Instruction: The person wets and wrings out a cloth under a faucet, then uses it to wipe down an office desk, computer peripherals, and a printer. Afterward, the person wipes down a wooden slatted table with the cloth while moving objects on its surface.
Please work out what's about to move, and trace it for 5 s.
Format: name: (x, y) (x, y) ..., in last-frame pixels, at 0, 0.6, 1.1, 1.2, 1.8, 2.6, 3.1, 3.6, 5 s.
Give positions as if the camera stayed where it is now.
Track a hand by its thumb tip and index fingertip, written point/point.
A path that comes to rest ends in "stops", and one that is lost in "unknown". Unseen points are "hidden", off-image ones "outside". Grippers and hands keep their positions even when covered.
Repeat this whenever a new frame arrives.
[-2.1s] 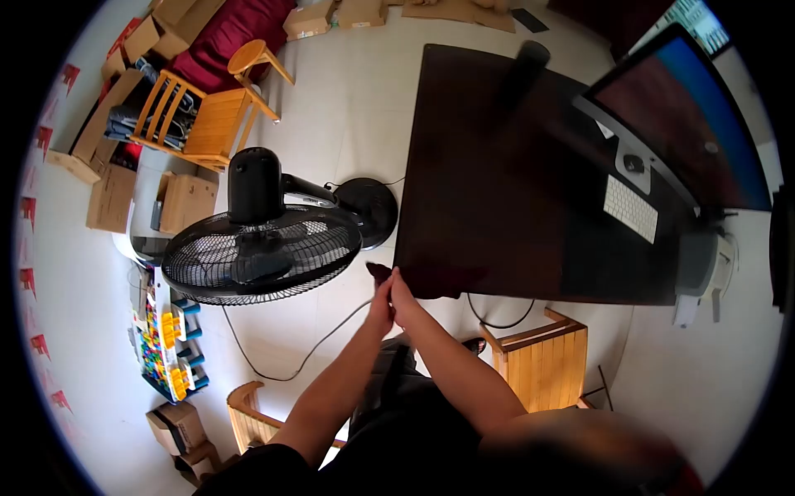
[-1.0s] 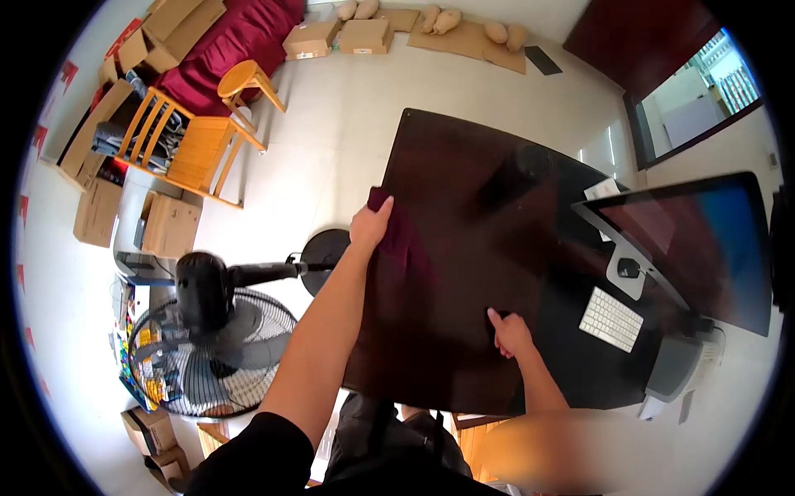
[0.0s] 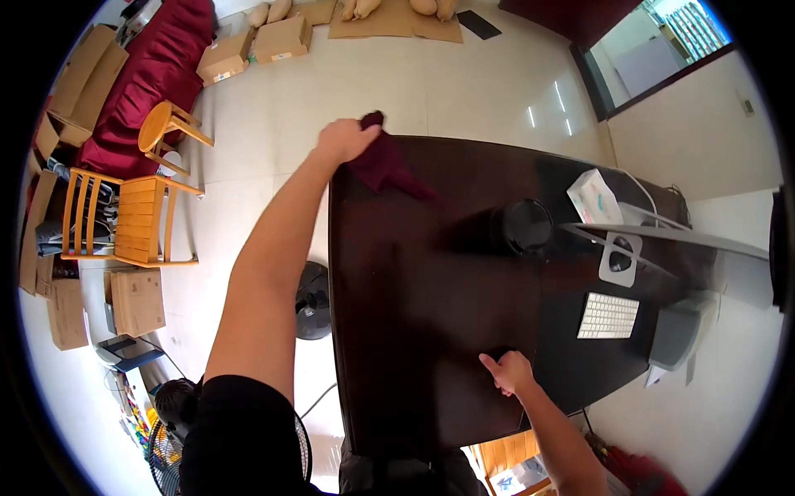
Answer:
purple cloth: (383, 161) (331, 347) (383, 444) (428, 458) outside outside outside outside outside
wooden slatted chair: (512, 456) (512, 456) (512, 456) (512, 456) (512, 456) (526, 491) (517, 464) (515, 465) (493, 452)
left hand: (379, 128)/(359, 135) (320, 336)/(334, 327) (376, 437)/(368, 432) (421, 445)/(405, 442) outside outside outside outside outside
right hand: (481, 355)/(500, 385) (485, 358)/(499, 382) (483, 469)/(480, 468) (483, 480)/(481, 473) outside outside outside outside outside

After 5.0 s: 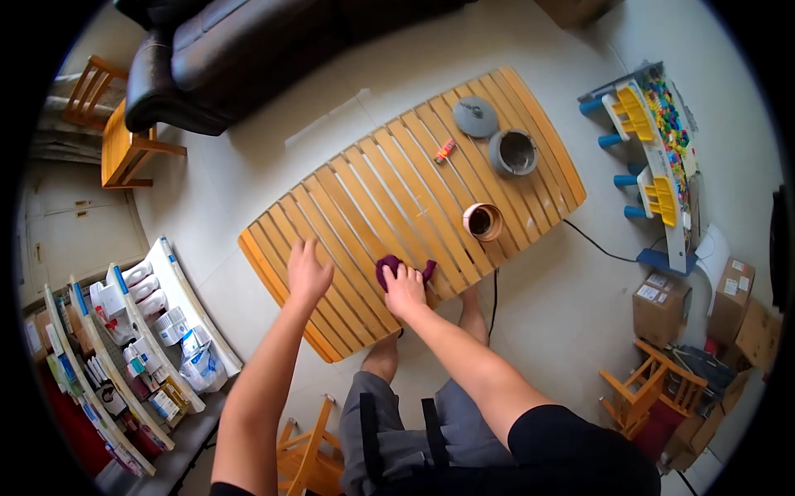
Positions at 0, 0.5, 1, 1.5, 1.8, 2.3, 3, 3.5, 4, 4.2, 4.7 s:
gray ashtray lid: (475, 117) (479, 116) (480, 111) (523, 147) (519, 151) stops
pinkish-brown cup: (482, 222) (482, 222) (482, 222) (482, 222) (482, 222) (481, 223) outside outside outside outside outside
left hand: (325, 261)/(315, 239) (476, 141)/(481, 104) (485, 139)/(483, 95) (525, 176)/(530, 131) (522, 178)/(527, 135) (441, 201)/(458, 208) (474, 468)/(408, 487) outside outside outside outside
right hand: (389, 293)/(388, 268) (511, 281)/(514, 263) (522, 223)/(523, 211) (533, 232)/(534, 221) (532, 242)/(531, 230) (484, 239)/(481, 203) (467, 485)/(427, 469) outside (376, 473)/(360, 467) (389, 453)/(380, 438) (453, 451)/(459, 438)

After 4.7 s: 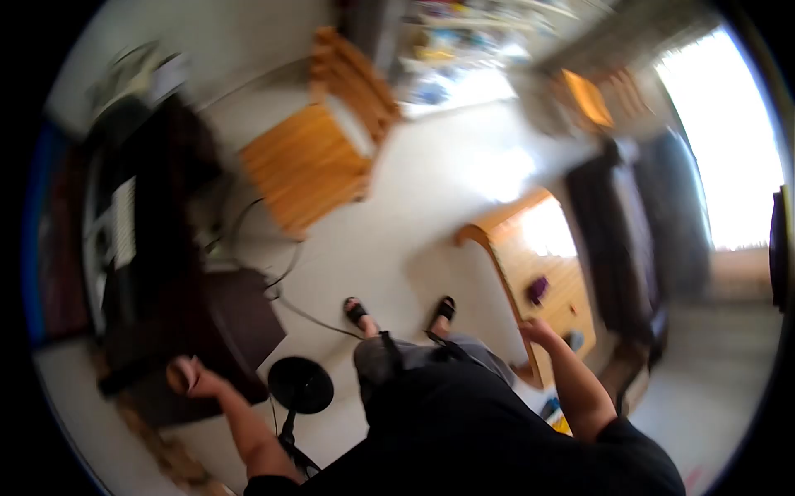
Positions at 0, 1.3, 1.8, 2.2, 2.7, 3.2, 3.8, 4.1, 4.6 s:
small red lighter: (571, 310) (569, 307) (522, 255) (321, 193) (194, 112) (193, 102) (192, 91) hidden hidden
left hand: (191, 355)/(185, 371) (375, 370)/(368, 370) (289, 328)/(286, 333) (174, 194)/(170, 196) (172, 142)/(159, 130) stops
right hand: (518, 328)/(521, 330) (566, 306)/(567, 309) (516, 261)/(517, 262) (320, 201)/(326, 203) (197, 112)/(194, 110) (176, 115)/(171, 111) (194, 93)/(189, 91) (187, 97)/(184, 91) (184, 112)/(183, 119)

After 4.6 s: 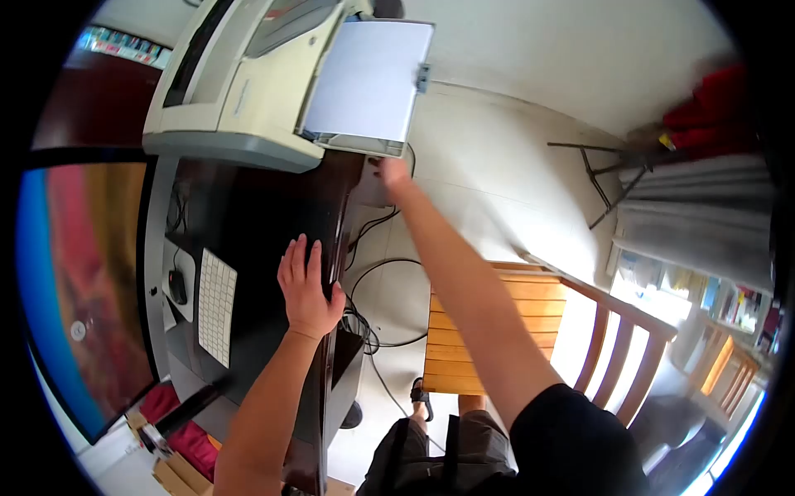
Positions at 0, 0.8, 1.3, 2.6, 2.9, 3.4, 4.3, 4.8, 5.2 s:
purple cloth: (546, 491) (546, 491) (547, 492) (557, 492) (602, 446) (548, 490) (560, 472) (562, 458) (540, 481)
left hand: (332, 286)/(316, 243) (376, 320)/(385, 296) (530, 468)/(540, 459) (576, 449)/(587, 442) (577, 449)/(587, 441) (577, 449)/(587, 441) (584, 440)/(590, 433) stops
right hand: (381, 147)/(374, 151) (504, 472)/(501, 467) (540, 491)/(544, 494) (561, 489)/(560, 491) (599, 447)/(605, 447) (549, 487)/(550, 490) (555, 473)/(561, 472) (558, 457)/(564, 458) (539, 476)/(544, 481)

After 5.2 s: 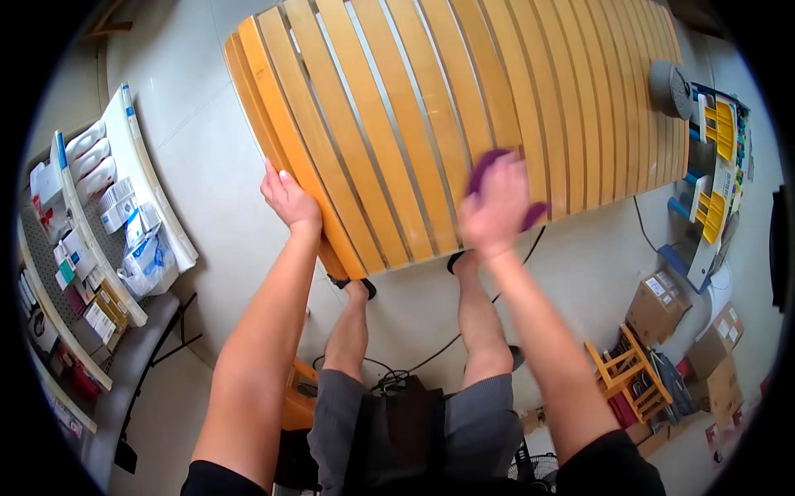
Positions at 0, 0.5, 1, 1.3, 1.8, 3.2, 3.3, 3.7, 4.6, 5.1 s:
purple cloth: (497, 184) (469, 221) (531, 181) (357, 231) (549, 159) (620, 6) outside outside (680, 129) (631, 86)
gray ashtray lid: (678, 89) (678, 89) (678, 89) (678, 89) (678, 89) (678, 89) (678, 89) (679, 92) (679, 97) (660, 143)
gray round ashtray bowl: (663, 88) (663, 88) (663, 88) (663, 88) (663, 88) (663, 88) (663, 88) (664, 89) (665, 91) (636, 135)
left hand: (283, 173)/(269, 161) (283, 169)/(268, 158) (284, 169)/(269, 157) (282, 169)/(267, 157) (274, 175)/(263, 161) (429, 105)/(397, 67) (428, 106)/(396, 68) (411, 105)/(383, 70) (677, 108)/(645, 80) (658, 167)/(618, 140)
right hand: (476, 199)/(497, 165) (445, 240)/(443, 211) (501, 189)/(524, 162) (342, 260)/(338, 222) (528, 170)/(554, 147) outside outside outside (670, 139)/(675, 109) (628, 103)/(622, 73)

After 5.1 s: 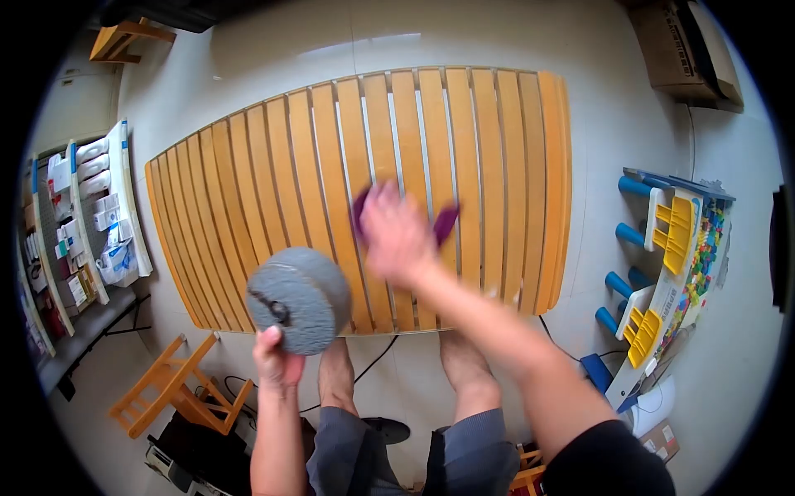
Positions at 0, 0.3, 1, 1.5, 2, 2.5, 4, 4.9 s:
purple cloth: (395, 218) (468, 264) (540, 252) (311, 306) (553, 227) (550, 253) (540, 87) (390, 324)
gray ashtray lid: (292, 309) (221, 328) (217, 347) (197, 355) (239, 347) (387, 306) (506, 256) (489, 263)
gray round ashtray bowl: (307, 291) (245, 311) (245, 334) (223, 342) (265, 335) (401, 293) (497, 244) (473, 262)
left hand: (276, 330)/(283, 294) (205, 350)/(219, 314) (199, 367)/(216, 333) (183, 375)/(195, 339) (216, 364)/(231, 329) (365, 320)/(354, 279) (491, 265)/(454, 228) (288, 404)/(289, 396)
right hand: (381, 241)/(375, 206) (463, 284)/(461, 249) (501, 266)/(525, 236) (300, 329)/(296, 298) (534, 219)/(567, 211) (527, 240)/(564, 232) (521, 90)/(536, 63) (385, 345)/(375, 317)

